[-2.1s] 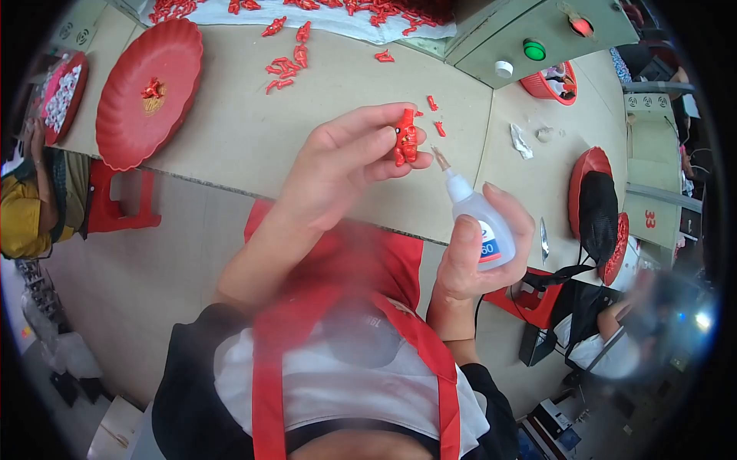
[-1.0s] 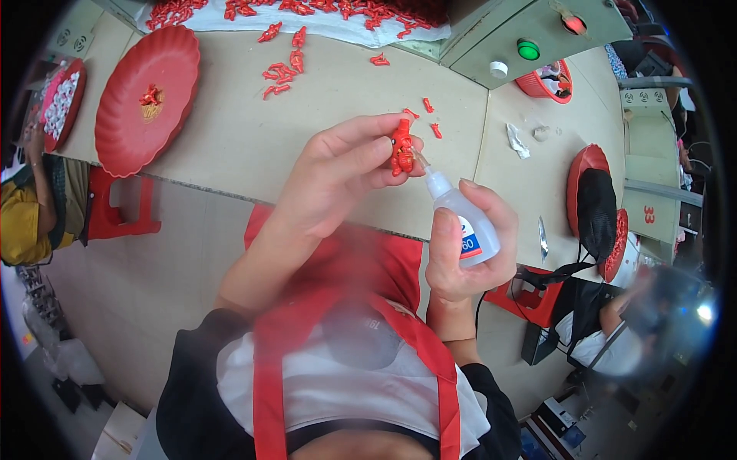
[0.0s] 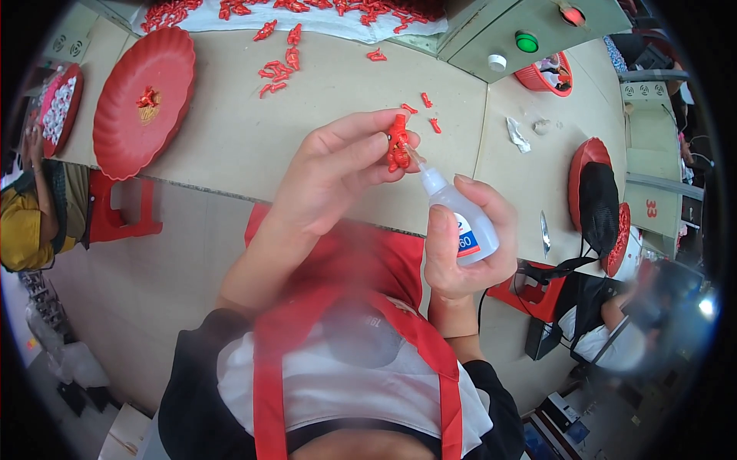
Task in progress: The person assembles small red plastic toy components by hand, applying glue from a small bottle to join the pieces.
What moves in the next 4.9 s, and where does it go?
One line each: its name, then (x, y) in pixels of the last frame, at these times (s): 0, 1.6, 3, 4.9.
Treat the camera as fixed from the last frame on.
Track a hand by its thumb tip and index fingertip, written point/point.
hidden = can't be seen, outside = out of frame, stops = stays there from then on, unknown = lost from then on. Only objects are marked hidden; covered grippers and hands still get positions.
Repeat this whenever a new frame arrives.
red plastic toy body: hidden (380, 121) (405, 142) (386, 225)
glue bottle: hidden (460, 122) (472, 193) (468, 223)
small red toy limb: (435, 125) hidden (418, 152) (405, 225)

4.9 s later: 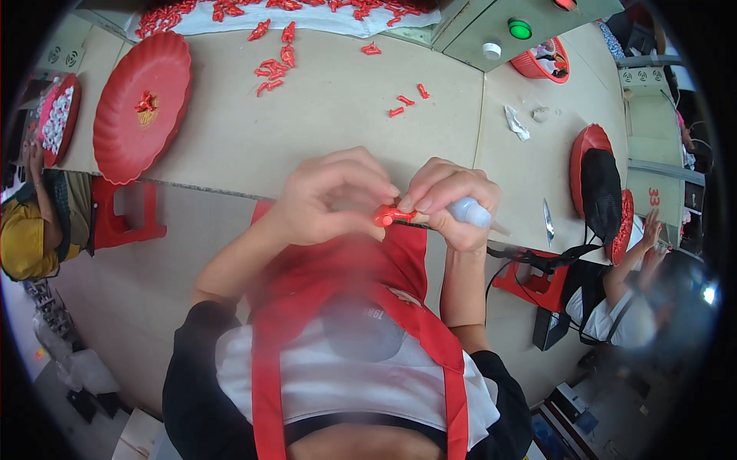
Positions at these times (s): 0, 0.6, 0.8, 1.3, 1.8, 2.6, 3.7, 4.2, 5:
red plastic toy body: (387, 216) (404, 194) (404, 179) (395, 166) (398, 161) (363, 142) (404, 99) (400, 101) (389, 89)
glue bottle: (469, 212) (506, 165) (530, 137) (474, 169) (485, 158) (583, 89) (557, 69) (592, 70) (552, 83)
small red toy limb: (405, 215) (416, 200) (417, 182) (415, 171) (413, 161) hidden hidden hidden hidden
small crumpled white tissue: (516, 122) (516, 122) (512, 118) (408, 151) (431, 149) (527, 115) stops
dark folded sheet: hidden hidden hidden hidden hidden (549, 69) (549, 69) (566, 62) (551, 59)
left hand: (380, 222)/(386, 198) (401, 203)/(399, 182) (401, 188)/(395, 168) (395, 168)/(389, 152) (391, 164)/(396, 142) (354, 153)/(362, 132) (401, 112)/(408, 87) (394, 112)/(402, 88) (387, 103)/(394, 74)
right hand: (411, 209)/(424, 209) (476, 152)/(484, 140) (515, 128)/(523, 127) (434, 158)/(432, 152) (447, 150)/(453, 149) (568, 78)/(568, 78) (554, 74)/(557, 75) (577, 59)/(574, 60) (563, 99)/(550, 89)

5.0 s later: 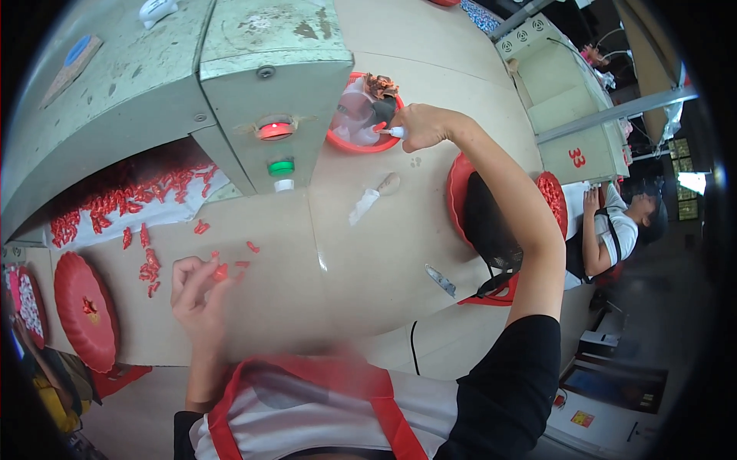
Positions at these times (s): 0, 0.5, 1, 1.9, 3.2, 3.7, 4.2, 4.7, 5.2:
red plastic toy body: (220, 273) (220, 271) (218, 271) (214, 273) (212, 271) (198, 268) (201, 254) (198, 266) (198, 286)
glue bottle: (398, 132) (408, 131) (400, 136) (409, 117) (394, 112) (369, 110) (367, 110) (358, 105) (452, 155)
dark folded sheet: (385, 109) (386, 108) (384, 113) (390, 110) (383, 101) (367, 94) (372, 94) (362, 89) (381, 118)
right hand: (415, 145)/(400, 138) (418, 139)/(392, 127) (411, 148)/(381, 134) (397, 132)/(398, 122) (389, 131)/(390, 116) (377, 134)/(383, 112) (374, 128)/(383, 111) (364, 127)/(370, 109) (446, 132)/(435, 122)

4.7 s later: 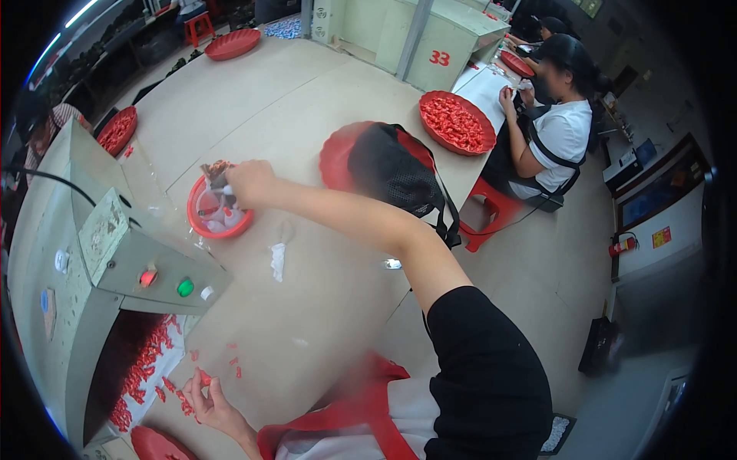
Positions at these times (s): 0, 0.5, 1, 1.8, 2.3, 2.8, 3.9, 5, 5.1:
red plastic toy body: (205, 378) (211, 391) (212, 407) (226, 402) (261, 403) (269, 414) (245, 417) (225, 418) (226, 414)
glue bottle: (229, 191) (297, 174) (309, 209) (330, 251) (312, 345) (273, 395) (405, 244) (223, 117) (248, 139)
larger white tissue: hidden (263, 190) (280, 220) (301, 272) (298, 282) stops
dark folded sheet: (219, 181) (242, 189) stops
left hand: (212, 382)/(199, 371) (220, 393)/(203, 385) (221, 408)/(203, 401) (236, 407)/(218, 396) (268, 407)/(249, 396) (276, 417)/(255, 417) (253, 420)/(238, 406) (230, 423)/(217, 408) (231, 421)/(218, 404)
right hand: (245, 202)/(240, 185) (275, 164)/(267, 162) (292, 196)/(279, 191) (311, 262)/(308, 251) (291, 349)/(281, 337) (265, 402)/(257, 402) (403, 258)/(404, 246) (213, 150)/(223, 144) (228, 166)/(234, 155)

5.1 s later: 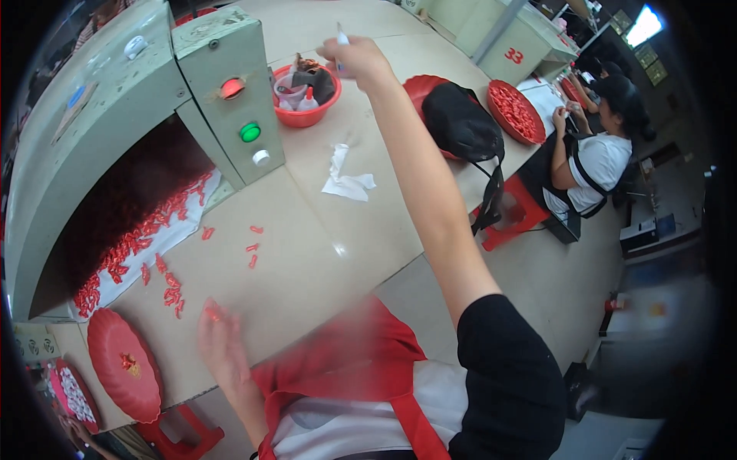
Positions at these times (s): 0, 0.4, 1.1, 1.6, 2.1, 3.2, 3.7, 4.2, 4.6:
red plastic toy body: (214, 314) (263, 277) (237, 301) (237, 302) (234, 306) hidden (238, 301) stops
glue bottle: (342, 44) (330, 257) (302, 319) (301, 314) (298, 315) (292, 324) stops
left hand: (218, 322)/(208, 302) (262, 296)/(251, 268) (244, 316)/(229, 292) (245, 317)/(227, 294) (243, 320)/(224, 298) unknown
right hand: (317, 58)/(322, 54) (324, 274)/(313, 235) (289, 323)/(279, 299) (289, 321)/(278, 298) (286, 320)/(276, 299) (278, 326)/(269, 304) stops

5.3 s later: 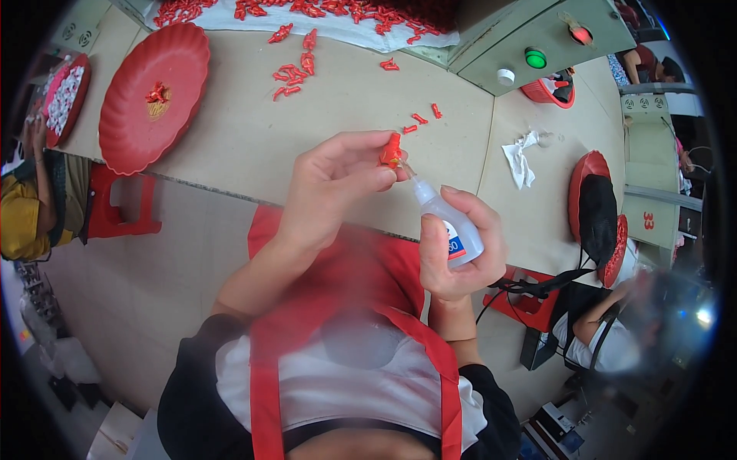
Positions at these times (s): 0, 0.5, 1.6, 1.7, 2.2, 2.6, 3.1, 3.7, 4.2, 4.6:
red plastic toy body: (391, 151) (389, 150) (262, 140) (258, 137) (309, 135) (327, 143) (329, 153) (338, 160) (336, 154) (337, 151)
small red toy limb: hidden hidden hidden hidden (334, 147) (338, 151) (342, 158) (352, 162) (347, 155) (346, 151)
left hand: (388, 172)/(389, 136) (385, 171)/(386, 136) (256, 157)/(262, 133) (251, 152)/(257, 128) (306, 155)/(303, 123) (321, 162)/(319, 131) (322, 169)/(328, 141) (331, 174)/(337, 150) (332, 167)/(337, 143) (334, 162)/(340, 142)
right hand: (421, 216)/(451, 195) (419, 215)/(449, 193) (301, 87)/(305, 78) (306, 93)/(311, 79) (340, 143)/(342, 135) (350, 153)/(351, 153) (350, 161)/(361, 154) (357, 166)/(368, 160) (355, 149)/(362, 149) (355, 141)/(357, 142)

